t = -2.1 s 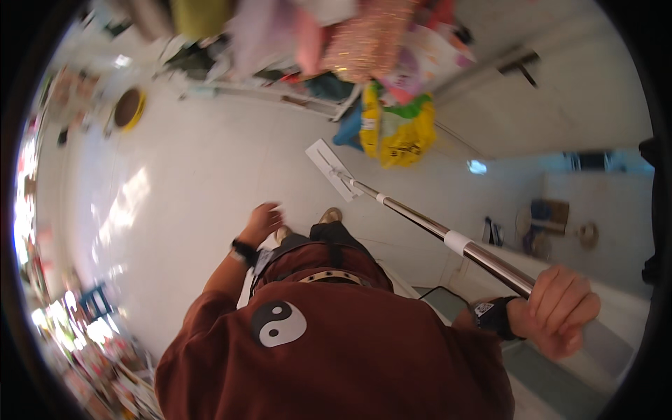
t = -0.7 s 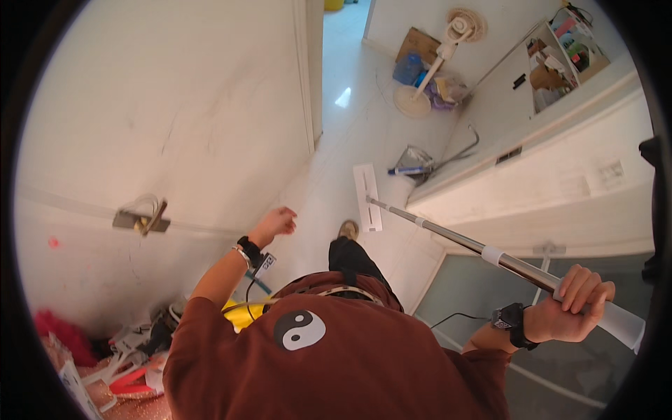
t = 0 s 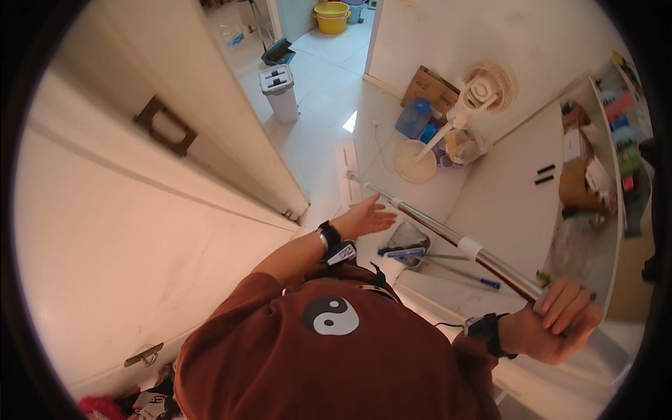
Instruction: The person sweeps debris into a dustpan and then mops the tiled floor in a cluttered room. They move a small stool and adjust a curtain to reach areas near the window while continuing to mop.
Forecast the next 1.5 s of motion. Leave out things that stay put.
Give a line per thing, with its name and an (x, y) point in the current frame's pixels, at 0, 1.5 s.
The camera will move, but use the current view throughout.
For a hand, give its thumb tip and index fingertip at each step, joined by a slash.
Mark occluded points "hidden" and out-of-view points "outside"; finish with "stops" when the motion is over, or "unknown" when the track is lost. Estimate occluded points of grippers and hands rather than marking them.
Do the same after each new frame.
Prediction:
flat mop with steel pole and white head: (452, 236) (392, 23)
left hand: (380, 199)/(391, 208) (386, 41)/(391, 43)
right hand: (594, 329)/(571, 328) outside

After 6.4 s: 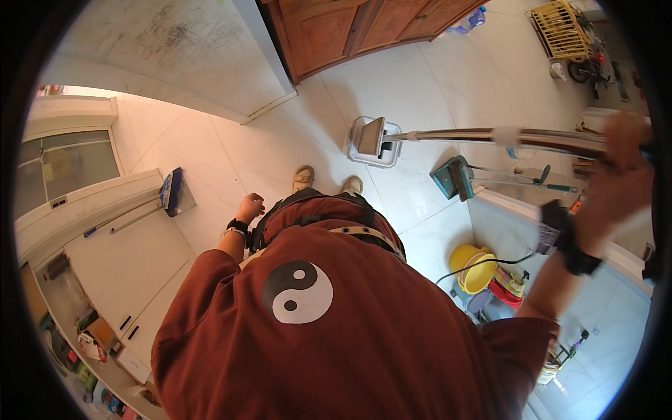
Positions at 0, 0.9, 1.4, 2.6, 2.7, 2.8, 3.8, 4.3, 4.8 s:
flat mop with steel pole and white head: (478, 135) (486, 149) (518, 176) hidden hidden hidden (528, 251) (519, 245) (500, 242)
left hand: (259, 200)/(263, 200) (252, 206)/(255, 205) (255, 205)/(259, 204) (383, 168)/(387, 170) (404, 176)/(407, 179) (423, 183)/(426, 185) (475, 183)/(476, 190) (465, 193)/(465, 200) (453, 202)/(454, 204)

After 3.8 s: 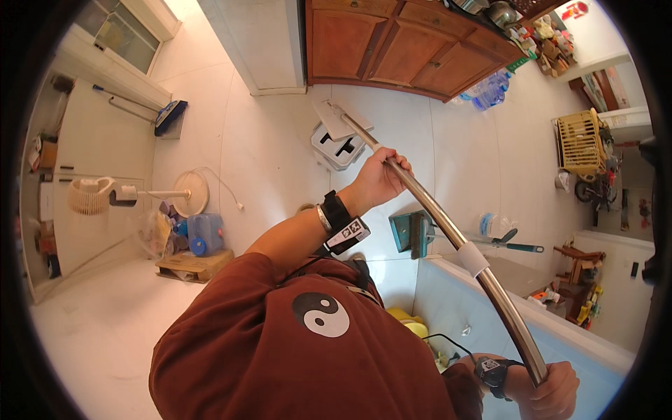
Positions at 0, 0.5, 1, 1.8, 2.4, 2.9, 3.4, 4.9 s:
flat mop with steel pole and white head: (433, 208) (445, 272) (426, 275) (469, 289) (457, 275) (407, 178) (344, 55) hidden
left hand: (395, 151)/(394, 157) (403, 212)/(400, 217) (390, 224)/(390, 227) (456, 251)/(459, 257) (432, 217)/(438, 222) (372, 166)/(388, 170) (237, 238)/(242, 236) (227, 247)/(229, 244)
right hand: outside/(540, 416) (510, 371)/(510, 366) (467, 337)/(471, 337) (527, 413)/(526, 410) (528, 414)/(533, 403) unknown

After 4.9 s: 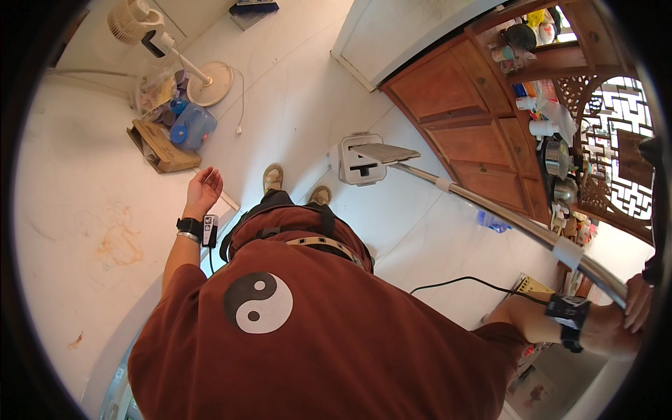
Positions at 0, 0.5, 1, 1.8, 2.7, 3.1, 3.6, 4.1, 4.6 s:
flat mop with steel pole and white head: hidden (502, 210) (498, 213) (491, 207) (436, 37) outside hidden hidden hidden
left hand: (205, 169)/(210, 168) (214, 173)/(218, 171) (215, 180)/(220, 179) (213, 186)/(217, 184) (198, 106)/(204, 107) (198, 103)/(201, 106) (212, 45)/(215, 48) outside outside

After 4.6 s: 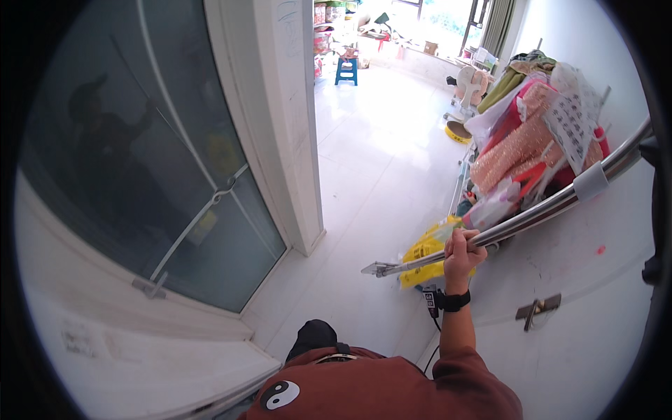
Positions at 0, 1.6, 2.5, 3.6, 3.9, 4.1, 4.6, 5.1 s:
flat mop with steel pole and white head: (499, 231) (478, 89) (443, 47) (417, 45) (416, 47) (415, 47) (418, 45) (427, 49)
left hand: (266, 374)/(266, 377) (349, 109)/(348, 110) (377, 55)/(379, 55) (405, 56)/(405, 57) (406, 58)/(406, 58) (407, 58)/(407, 58) (411, 57)/(410, 57) (423, 61)/(422, 61)
right hand: (457, 230)/(460, 242) (471, 90)/(469, 94) (439, 48)/(439, 50) (429, 33)/(430, 34) (426, 36)/(428, 37) (426, 36)/(427, 37) (425, 33)/(427, 34) (431, 35)/(433, 36)

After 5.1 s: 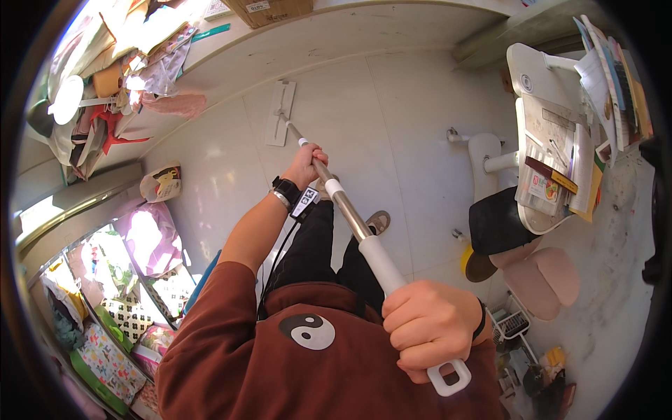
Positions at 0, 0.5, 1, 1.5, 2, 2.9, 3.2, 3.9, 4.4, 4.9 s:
flat mop with steel pole and white head: (334, 188) (469, 235) (427, 259) (248, 232) (310, 271) (427, 327) (378, 290) (397, 334) (404, 361) (399, 299)
left hand: (321, 146)/(317, 148) (447, 183)/(447, 185) (416, 216)/(408, 212) (243, 197)/(242, 199) (292, 214)/(290, 215) (428, 308)/(422, 302) (364, 228)/(363, 228) (393, 288)/(392, 288) (402, 360)/(400, 354) (391, 247)/(391, 249)
right hand: (400, 367)/(423, 347) (506, 351)/(499, 353) (483, 368)/(474, 373) (274, 306)/(284, 311) (361, 378)/(374, 377) outside (418, 384)/(413, 385) (408, 412)/(405, 411) outside (422, 390)/(417, 390)

